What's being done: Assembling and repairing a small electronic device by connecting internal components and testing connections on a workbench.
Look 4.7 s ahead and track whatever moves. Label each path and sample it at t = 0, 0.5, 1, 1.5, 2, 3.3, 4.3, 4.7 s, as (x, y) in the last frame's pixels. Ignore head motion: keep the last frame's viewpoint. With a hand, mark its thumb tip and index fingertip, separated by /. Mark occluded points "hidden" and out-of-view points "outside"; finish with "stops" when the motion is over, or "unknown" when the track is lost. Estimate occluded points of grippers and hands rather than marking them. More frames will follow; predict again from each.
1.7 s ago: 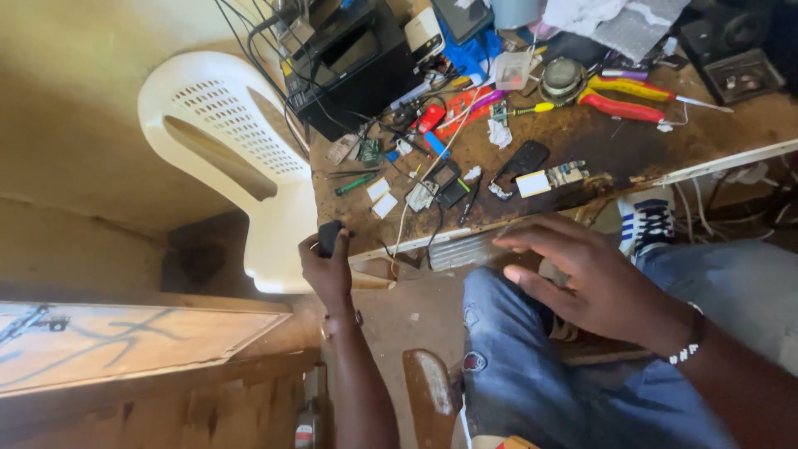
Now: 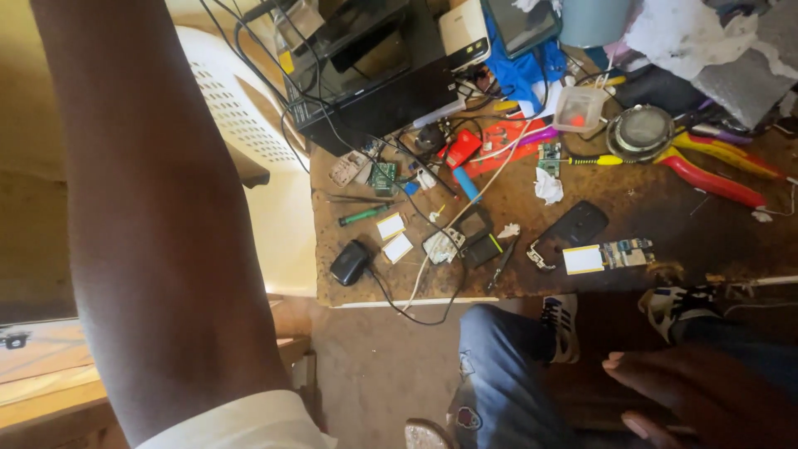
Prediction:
black earbud charging case: (349, 262) (349, 262) (349, 262) (329, 270) (327, 265) (357, 269) (343, 272) (343, 272)
black charging cable: (439, 321) (439, 321) (439, 321) (439, 321) (392, 310) (409, 307) (405, 313) (406, 313)
right hand: (632, 419)/(611, 361) (626, 411)/(607, 357) (593, 406)/(576, 356) (505, 389)/(485, 351) (365, 279)/(363, 259) (386, 277)/(391, 262) (398, 286)/(384, 242) (395, 285)/(381, 241)

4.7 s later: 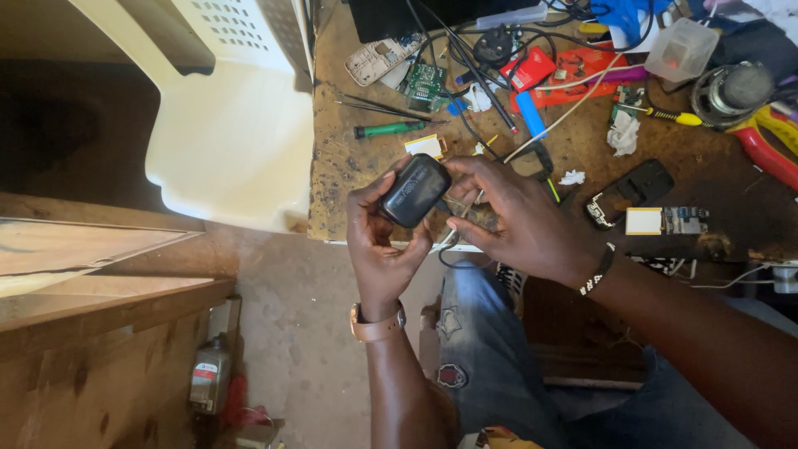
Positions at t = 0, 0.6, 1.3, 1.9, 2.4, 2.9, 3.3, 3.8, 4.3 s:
black earbud charging case: (415, 190) (415, 190) (417, 191) (417, 191) (417, 191) (429, 200) (428, 206) (451, 208) (434, 201)
black charging cable: (443, 259) (443, 260) (443, 259) (444, 260) (443, 259) (461, 273) (454, 278) (469, 284) (463, 267)
black earbud: hidden hidden hidden hidden hidden hidden hidden (477, 220) (465, 205)
left hand: (427, 218)/(392, 181) (428, 219)/(394, 182) (427, 217)/(393, 177) (427, 219)/(394, 177) (426, 219)/(392, 178) (428, 229)/(398, 177) (429, 234)/(398, 172) (452, 246)/(379, 155) (447, 234)/(374, 152)
right hand: (451, 221)/(448, 160) (451, 223)/(448, 161) (454, 218)/(448, 159) (453, 219)/(449, 160) (452, 221)/(448, 161) (459, 210)/(437, 156) (460, 212)/(432, 173) (485, 163)/(474, 120) (468, 204)/(480, 189)

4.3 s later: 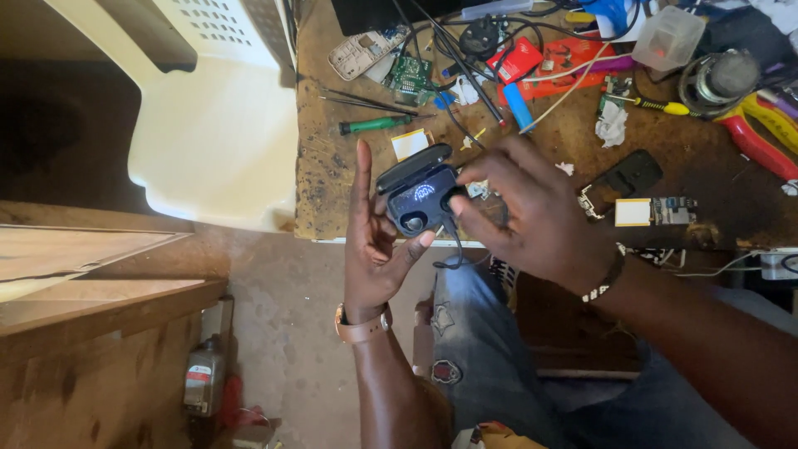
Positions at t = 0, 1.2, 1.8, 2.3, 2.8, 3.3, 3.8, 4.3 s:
left hand: (434, 230)/(359, 147) (425, 227)/(359, 147) (427, 226)/(362, 150) (419, 224)/(375, 153) (431, 230)/(379, 155) (434, 227)/(358, 147) (428, 227)/(363, 146) (414, 223)/(371, 149)
right hand: (455, 199)/(467, 182) (453, 203)/(463, 183) (441, 210)/(448, 188) (459, 192)/(463, 164) (465, 174)/(459, 187) (453, 210)/(450, 188) (455, 200)/(444, 183) (458, 202)/(446, 174)

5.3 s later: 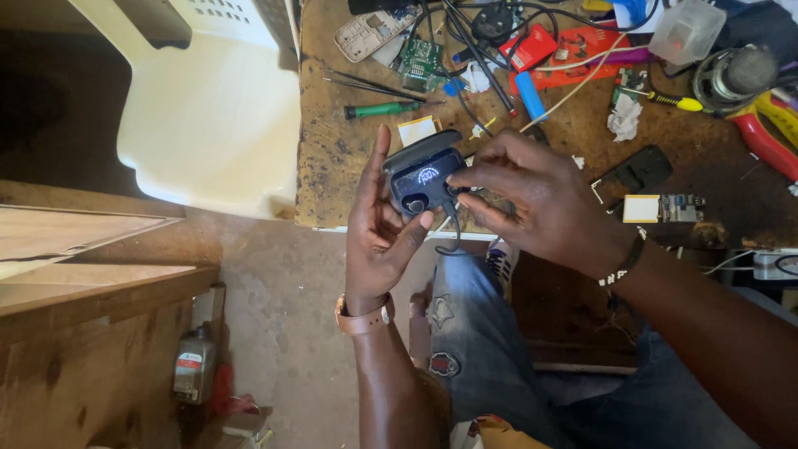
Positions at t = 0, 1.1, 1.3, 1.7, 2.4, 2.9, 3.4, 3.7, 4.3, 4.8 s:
left hand: (434, 210)/(381, 137) (443, 214)/(388, 135) (441, 213)/(391, 135) (441, 213)/(389, 137) (439, 213)/(390, 136) (442, 214)/(379, 132) (416, 204)/(370, 136) (415, 208)/(367, 138) (408, 208)/(387, 142) (423, 210)/(393, 144)
right hand: (462, 202)/(451, 177) (429, 218)/(438, 192) (430, 212)/(437, 195) (436, 214)/(445, 190) (429, 212)/(434, 200) (462, 184)/(452, 171) (471, 180)/(460, 172) (468, 181)/(459, 172) (460, 189)/(442, 162) (459, 194)/(449, 137)

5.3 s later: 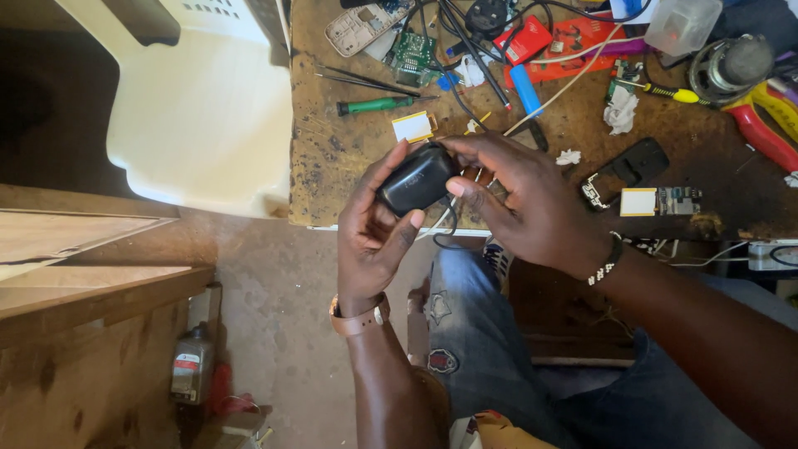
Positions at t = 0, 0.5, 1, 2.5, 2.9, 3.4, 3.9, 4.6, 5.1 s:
black earbud charging case: (416, 178) (373, 163) (378, 167) (380, 171) (380, 172) (385, 169) (385, 171) (406, 175) (357, 158)
black charging cable: (446, 243) (444, 259) (447, 253) (453, 249) (453, 249) (453, 249) (453, 249) (506, 122) (440, 229)
left hand: (422, 212)/(399, 149) (392, 188)/(351, 141) (397, 185)/(363, 141) (398, 189)/(358, 140) (396, 198)/(351, 135) (400, 195)/(356, 137) (397, 196)/(350, 138) (419, 209)/(362, 158) (384, 186)/(324, 151)
right hand: (452, 184)/(439, 143) (444, 208)/(435, 173) (449, 213)/(436, 189) (448, 204)/(436, 177) (447, 205)/(437, 181) (451, 208)/(441, 182) (562, 214)/(553, 176) (450, 204)/(448, 210) (436, 178)/(441, 121)

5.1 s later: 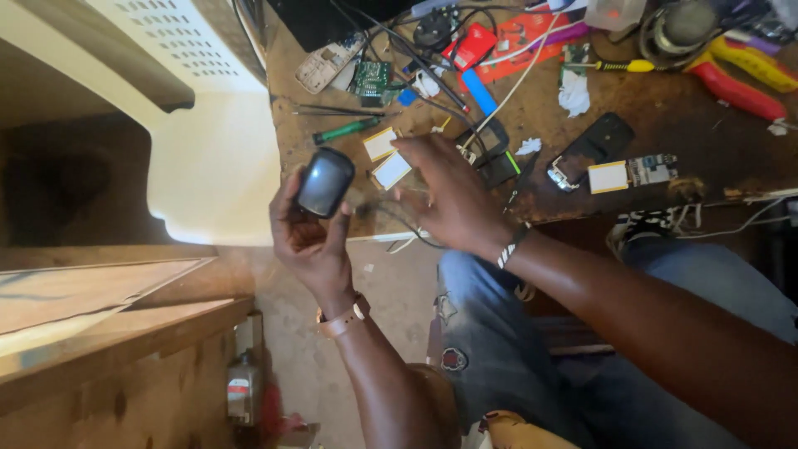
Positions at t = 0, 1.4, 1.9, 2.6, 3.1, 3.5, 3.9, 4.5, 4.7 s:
black earbud charging case: (324, 182) (447, 210) (432, 220) (417, 228) (406, 228) stops
black charging cable: (416, 233) (470, 143) stops
left hand: (353, 202)/(294, 181) (445, 231)/(439, 187) (393, 216)/(415, 186) (363, 267)/(419, 173) (353, 260)/(420, 193) (361, 263)/(415, 186) stops
right hand: (399, 189)/(391, 138) (459, 238)/(456, 185) (462, 241)/(438, 191) (459, 239)/(431, 169) (443, 249)/(441, 170) (428, 234)/(442, 211) stops

